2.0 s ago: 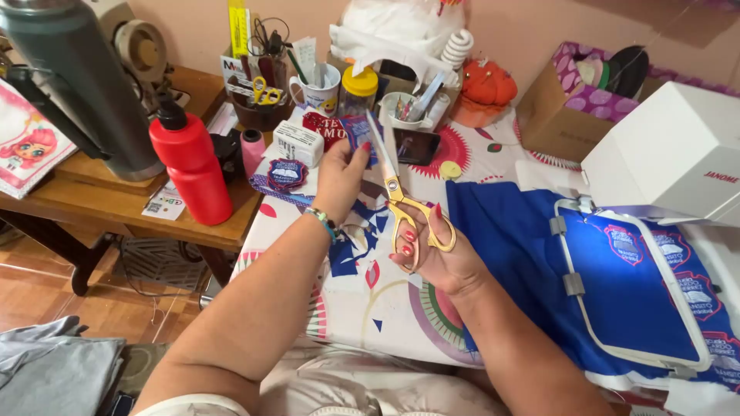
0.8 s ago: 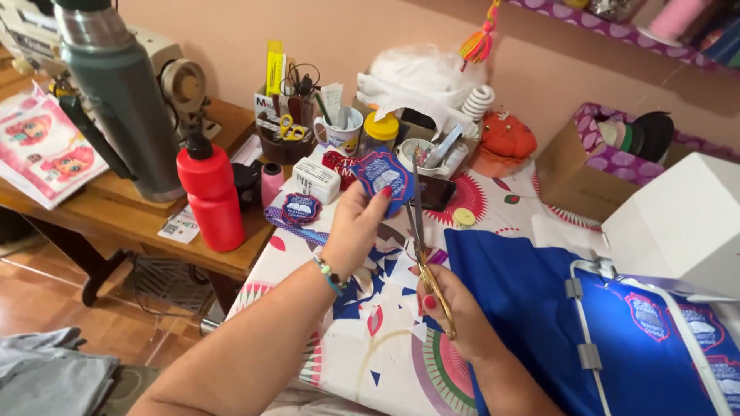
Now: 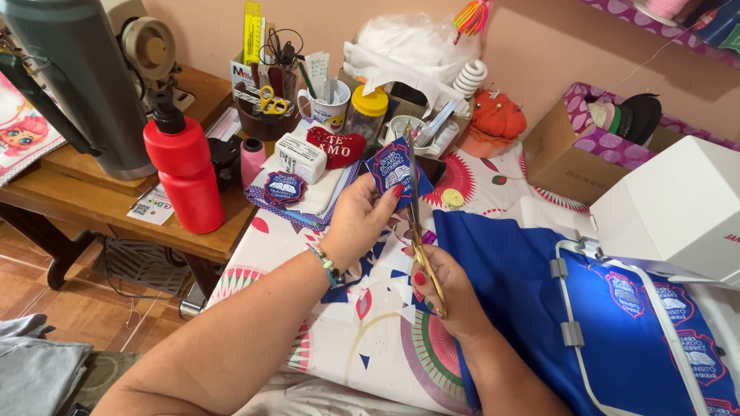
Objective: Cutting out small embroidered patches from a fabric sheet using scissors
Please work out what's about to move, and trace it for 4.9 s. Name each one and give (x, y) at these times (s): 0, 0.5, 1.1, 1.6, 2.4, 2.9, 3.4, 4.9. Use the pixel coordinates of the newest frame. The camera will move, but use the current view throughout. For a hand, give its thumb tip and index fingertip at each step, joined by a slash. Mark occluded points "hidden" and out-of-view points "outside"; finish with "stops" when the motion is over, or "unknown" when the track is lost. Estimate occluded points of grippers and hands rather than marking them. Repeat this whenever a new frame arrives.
blue embroidered shield patch: (394, 170) (394, 170) (393, 170) (390, 168) (395, 177) (394, 179) (394, 180) (383, 190)
left hand: (402, 187)/(403, 188) (401, 188)/(403, 190) (396, 189)/(399, 192) (396, 187)/(399, 190) (405, 197)/(406, 200) (408, 198)/(409, 200) (402, 199)/(404, 207) (402, 188)/(393, 183)

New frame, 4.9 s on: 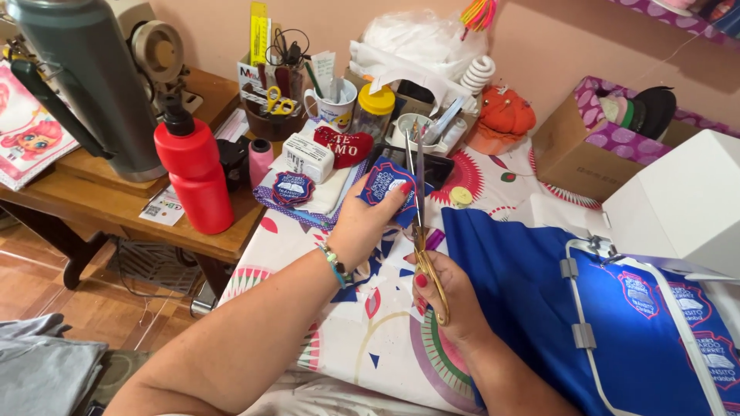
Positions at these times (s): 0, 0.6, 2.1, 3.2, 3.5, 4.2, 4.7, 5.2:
blue embroidered shield patch: (390, 188) (395, 192) (392, 192) (383, 200) (388, 203) (389, 201) (401, 209) (406, 210)
left hand: (409, 186)/(400, 181) (412, 194)/(406, 188) (414, 208)/(412, 187) (401, 201)/(402, 184) (404, 211)/(406, 195) (401, 197)/(403, 191) (413, 207)/(418, 203) (415, 203)/(420, 198)
right hand: (416, 273)/(411, 259) (421, 271)/(413, 259) (427, 273)/(423, 258) (427, 285)/(421, 264) (427, 283)/(421, 263) (430, 281)/(417, 263) (435, 273)/(418, 257) (433, 268)/(416, 257)

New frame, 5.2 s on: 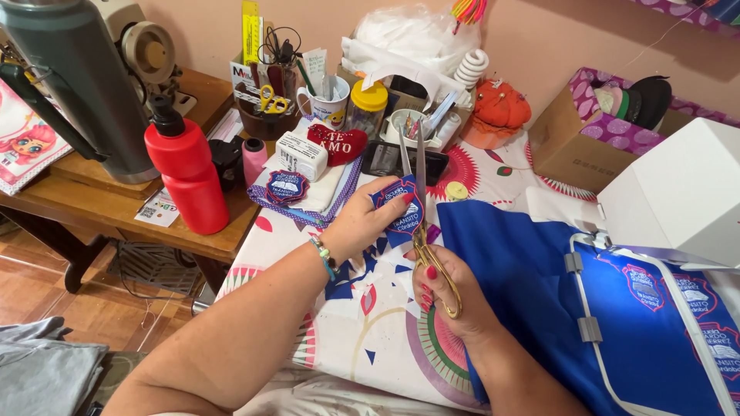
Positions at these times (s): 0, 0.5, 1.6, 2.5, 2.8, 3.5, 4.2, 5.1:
gold-handled scissors: (419, 237) (419, 240) (467, 217) (469, 220) (476, 300) (489, 315) (478, 316) (464, 323)
blue embroidered shield patch: (400, 206) (403, 209) (420, 245) hidden hidden hidden hidden hidden
left hand: (408, 199)/(413, 194) (411, 197)/(414, 192) (423, 243)/(424, 237) (430, 257)/(428, 257) (430, 277)/(430, 271) (436, 293)/(446, 272) (436, 284)/(443, 277) (449, 291)/(443, 284)
right hand: (428, 263)/(411, 253) (421, 263)/(409, 256) (451, 240)/(452, 235) (453, 265)/(475, 237) (476, 363)/(484, 296) (507, 392)/(499, 310) (496, 392)/(489, 309) (476, 396)/(472, 316)

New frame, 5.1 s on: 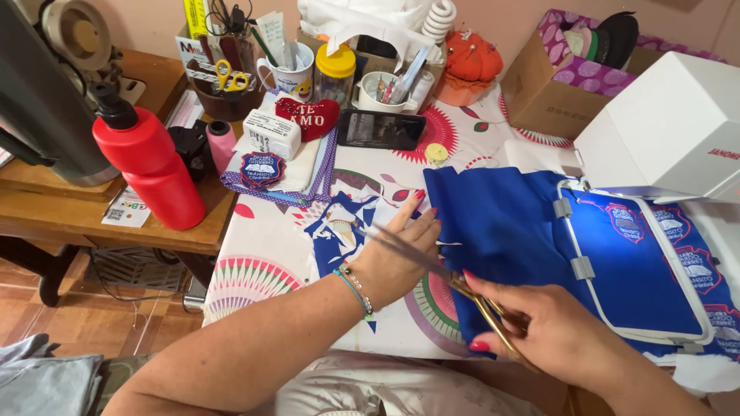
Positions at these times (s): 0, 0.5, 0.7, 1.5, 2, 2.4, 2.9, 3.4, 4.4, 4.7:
gold-handled scissors: (458, 282) (454, 270) (499, 196) (400, 202) (386, 228) (371, 247) (373, 240) (383, 224) (394, 206) (392, 204)
blue embroidered shield patch: hidden hidden hidden (327, 134) (335, 145) (343, 154) (346, 158) (346, 157) (353, 170) (352, 171)
left hand: (441, 253)/(434, 247) (433, 257)/(445, 250) (424, 240)/(424, 243) (339, 131)/(334, 131) (349, 132)/(341, 137) (354, 142)/(350, 143) (356, 150)/(351, 146) (361, 155)/(354, 145) (372, 165)/(368, 160) (374, 167)/(370, 161)
right hand: (476, 348)/(466, 274) (471, 335)/(461, 265) (492, 260)/(507, 192) (385, 248)/(406, 196) (382, 283)/(391, 220) (379, 300)/(378, 240) (381, 292)/(381, 238) (380, 275)/(390, 222) (399, 238)/(396, 216) (400, 234)/(395, 221)

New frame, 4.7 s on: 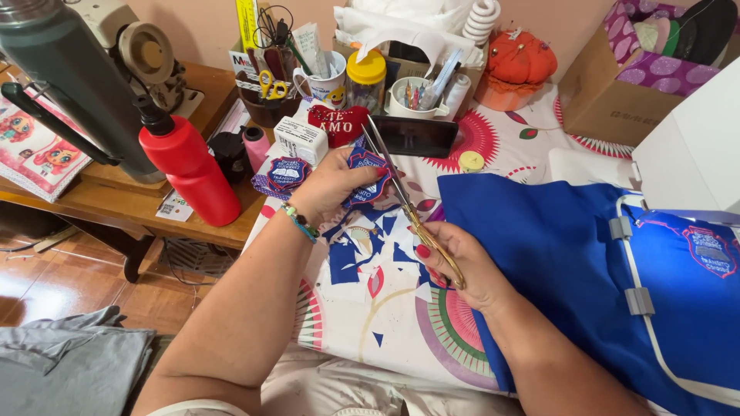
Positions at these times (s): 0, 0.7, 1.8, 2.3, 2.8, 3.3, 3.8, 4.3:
gold-handled scissors: (410, 214) (411, 215) (416, 216) (417, 216) (417, 216) (441, 205) (453, 193) (468, 195)
blue embroidered shield patch: (368, 178) (370, 180) (375, 180) (377, 183) (378, 183) (382, 195) (419, 234) (403, 181)
left hand: (390, 174)/(387, 169) (387, 174)/(387, 168) (399, 176)/(397, 170) (396, 177)/(395, 171) (394, 179)/(394, 173) (401, 196)/(401, 190) (420, 244)/(420, 208) (419, 186)/(416, 178)
right hand: (415, 246)/(415, 231) (416, 248)/(415, 241) (417, 248)/(418, 239) (415, 249)/(417, 237) (415, 251)/(418, 237) (430, 235)/(437, 218) (434, 232)/(452, 208) (451, 221)/(457, 209)

